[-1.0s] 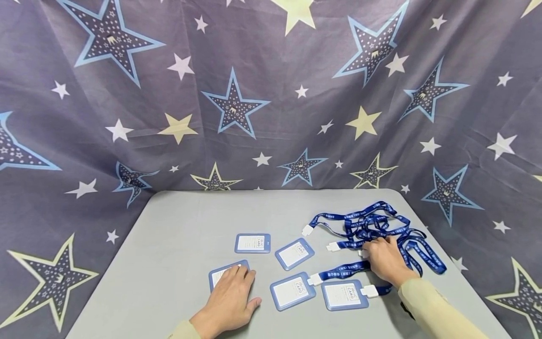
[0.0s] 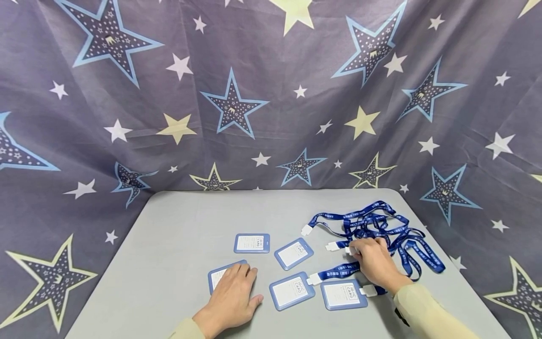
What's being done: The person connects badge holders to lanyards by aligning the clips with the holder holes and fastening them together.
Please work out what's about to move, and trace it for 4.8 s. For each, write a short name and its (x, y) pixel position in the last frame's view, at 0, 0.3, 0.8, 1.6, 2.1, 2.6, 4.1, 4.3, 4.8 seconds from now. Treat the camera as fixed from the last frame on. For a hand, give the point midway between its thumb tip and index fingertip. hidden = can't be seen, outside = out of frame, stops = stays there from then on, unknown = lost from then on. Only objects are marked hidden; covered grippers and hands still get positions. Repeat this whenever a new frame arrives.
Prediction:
blue lanyard with white clip: (384, 240) (382, 241) (379, 242) (375, 244) (374, 244) (372, 244) stops
left hand: (253, 281) (255, 279) (259, 276) (266, 270) (268, 267) (272, 264) (279, 258) stops
right hand: (345, 250) (342, 251) (338, 254) (333, 255) (331, 256) (329, 257) (324, 255) stops

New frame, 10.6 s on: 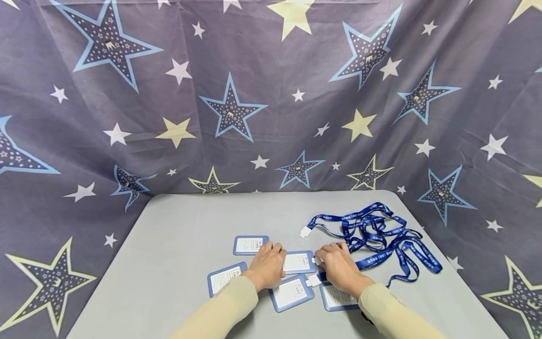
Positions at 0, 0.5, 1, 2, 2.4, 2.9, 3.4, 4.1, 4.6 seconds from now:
left hand: (278, 262) (277, 260) (272, 259) (259, 263) (253, 264) (247, 267) (240, 270) (237, 272) (235, 272)
right hand: (311, 258) (311, 258) (312, 258) (318, 259) (319, 256) (322, 255) (322, 256) (322, 249) (321, 246)

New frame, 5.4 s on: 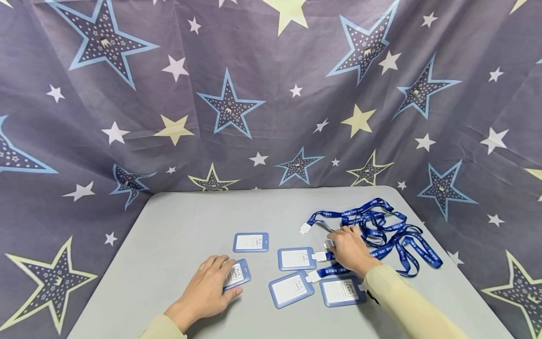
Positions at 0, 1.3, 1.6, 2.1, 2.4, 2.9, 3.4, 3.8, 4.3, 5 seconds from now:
blue lanyard with white clip: (362, 232) (363, 231) (362, 230) (359, 229) (355, 228) (352, 228) (350, 230) (348, 233) (344, 241) (342, 241)
right hand: (321, 241) (325, 244) (322, 243) (314, 241) (310, 242) (303, 238) (298, 238) (295, 239) (290, 240) (283, 240)

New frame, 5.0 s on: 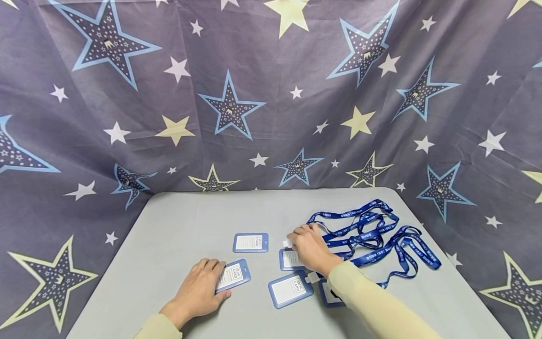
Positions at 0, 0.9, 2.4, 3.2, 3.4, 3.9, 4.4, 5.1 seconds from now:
blue lanyard with white clip: (341, 242) (338, 243) (331, 241) (327, 242) (326, 242) stops
right hand: (283, 241) (277, 242) (267, 249) (258, 256) (257, 258) (255, 262) (252, 264) (251, 267)

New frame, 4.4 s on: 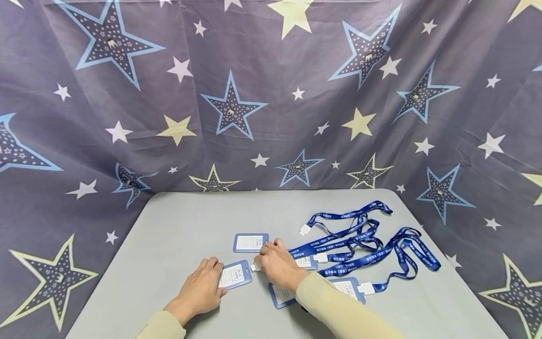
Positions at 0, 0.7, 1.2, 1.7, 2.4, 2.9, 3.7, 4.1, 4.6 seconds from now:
left hand: (219, 276) (219, 276) (220, 277) (220, 277) (220, 277) (221, 277) (222, 273) (227, 268) (231, 266)
right hand: (253, 265) (252, 267) (250, 268) (250, 268) (249, 268) (250, 270) (255, 260) (260, 257) (268, 256)

